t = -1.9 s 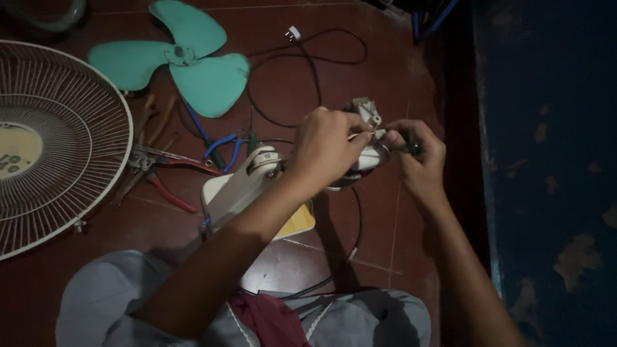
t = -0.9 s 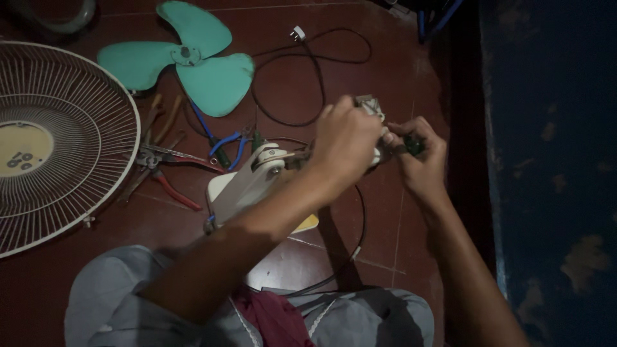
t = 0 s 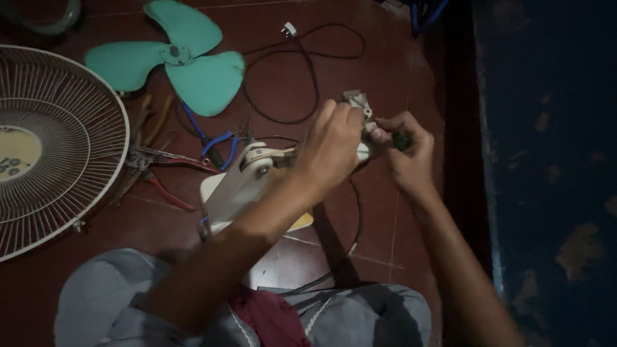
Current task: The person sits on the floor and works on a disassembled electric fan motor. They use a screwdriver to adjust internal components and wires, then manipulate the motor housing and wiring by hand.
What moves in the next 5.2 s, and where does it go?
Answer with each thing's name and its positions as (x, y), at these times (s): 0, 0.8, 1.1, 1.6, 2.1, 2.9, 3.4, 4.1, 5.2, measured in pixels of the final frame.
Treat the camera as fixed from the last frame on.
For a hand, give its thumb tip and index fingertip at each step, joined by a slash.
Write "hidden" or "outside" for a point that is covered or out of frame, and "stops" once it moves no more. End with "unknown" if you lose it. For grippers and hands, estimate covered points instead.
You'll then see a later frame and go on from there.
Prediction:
green-handled screwdriver: (402, 139) (407, 139) (404, 139) (403, 134) (401, 134) (402, 136) (397, 159) (384, 156) (385, 154)
left hand: (348, 133)/(358, 119) (344, 133)/(359, 123) (358, 121)/(363, 115) (349, 127)/(357, 123) (358, 135)/(357, 120) (346, 128)/(359, 120) (350, 124)/(351, 118) stops
right hand: (374, 130)/(377, 131) (374, 130)/(375, 128) (373, 132)/(375, 137) (371, 126)/(375, 133) (372, 129)/(374, 129) (371, 128)/(374, 130) (386, 158)/(385, 146) (377, 159)/(386, 147) (382, 161)/(391, 146)

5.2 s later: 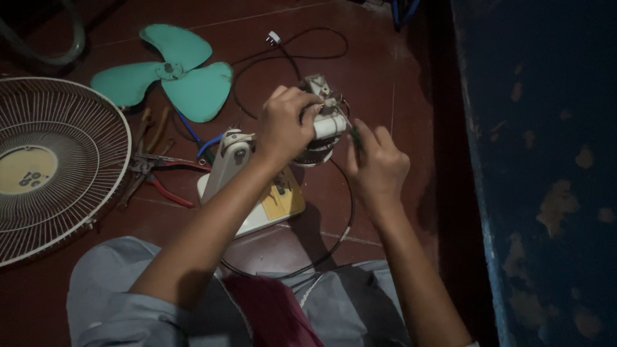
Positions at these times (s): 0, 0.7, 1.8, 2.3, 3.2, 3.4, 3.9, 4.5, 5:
right hand: (351, 139)/(357, 124) (346, 138)/(352, 124) (347, 137)/(355, 124) (349, 137)/(356, 123) (350, 129)/(360, 129) (356, 118)/(351, 130) (361, 136)/(362, 126) (351, 142)/(357, 127) (351, 142)/(356, 125)

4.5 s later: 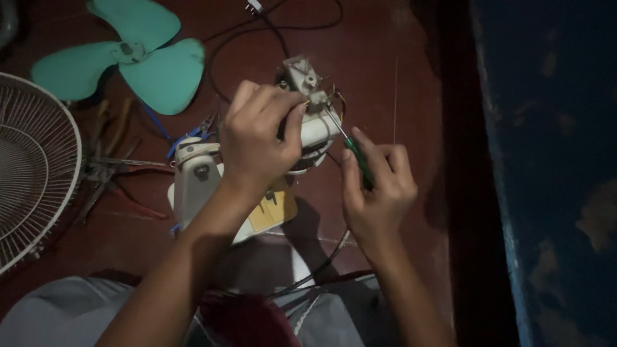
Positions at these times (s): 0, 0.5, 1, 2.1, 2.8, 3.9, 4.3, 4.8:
green-handled screwdriver: (352, 147) (351, 145) (348, 146) (347, 132) (343, 125) (340, 121) (343, 125) (346, 127)
right hand: (349, 150)/(356, 130) (349, 151)/(355, 129) (347, 150)/(352, 131) (353, 121)/(352, 128) (344, 115)/(351, 133) (338, 119)/(353, 135) (337, 128)/(354, 135) (345, 143)/(355, 129)

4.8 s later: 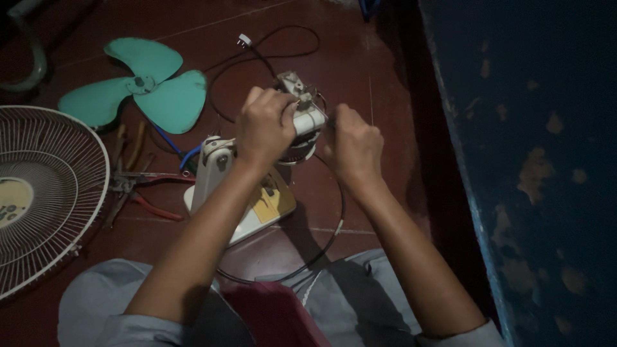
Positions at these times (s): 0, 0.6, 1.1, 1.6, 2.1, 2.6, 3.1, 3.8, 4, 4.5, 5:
left hand: (292, 105)/(293, 100) (292, 102)/(293, 98) (293, 103)/(293, 99) (292, 105)/(291, 99) (293, 106)/(297, 100) (295, 105)/(294, 102) (299, 106)/(301, 102) (301, 114)/(300, 83) (296, 110)/(304, 89) (301, 107)/(310, 94) (307, 84)/(315, 74)
right hand: (331, 133)/(337, 121) (328, 105)/(324, 126) (325, 124)/(328, 114) (324, 123)/(328, 114) (332, 125)/(328, 113) (323, 125)/(327, 116) (334, 122)/(331, 115) (327, 124)/(329, 115) (327, 125)/(330, 114) (328, 123)/(329, 114) (334, 123)/(332, 118)

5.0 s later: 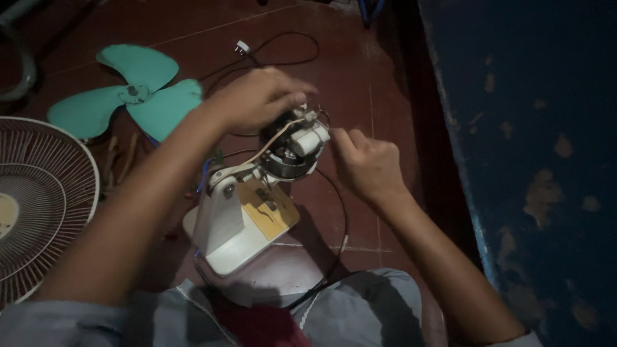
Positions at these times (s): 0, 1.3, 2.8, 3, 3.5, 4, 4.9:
left hand: (308, 101)/(317, 89) (296, 126)/(295, 120) (298, 126)/(308, 104) (298, 129)/(306, 103) stops
right hand: (337, 142)/(335, 136) (330, 137)/(335, 137) (327, 125)/(330, 129) (335, 132)/(342, 134) (327, 123)/(335, 137) (335, 137)/(336, 131) (332, 142)/(330, 131)

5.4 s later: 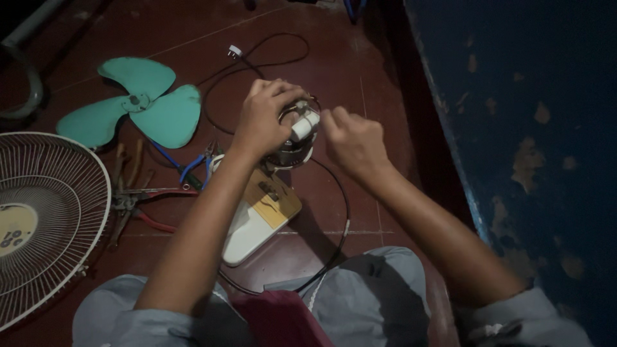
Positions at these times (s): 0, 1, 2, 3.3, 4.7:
left hand: (294, 118)/(302, 93) (294, 118)/(303, 95) (296, 116)/(304, 94) (294, 113)/(304, 93) (291, 108)/(290, 106)
right hand: (334, 126)/(329, 119) (332, 126)/(335, 127) (326, 121)/(334, 123) (331, 108)/(330, 123) (306, 109)/(308, 108)

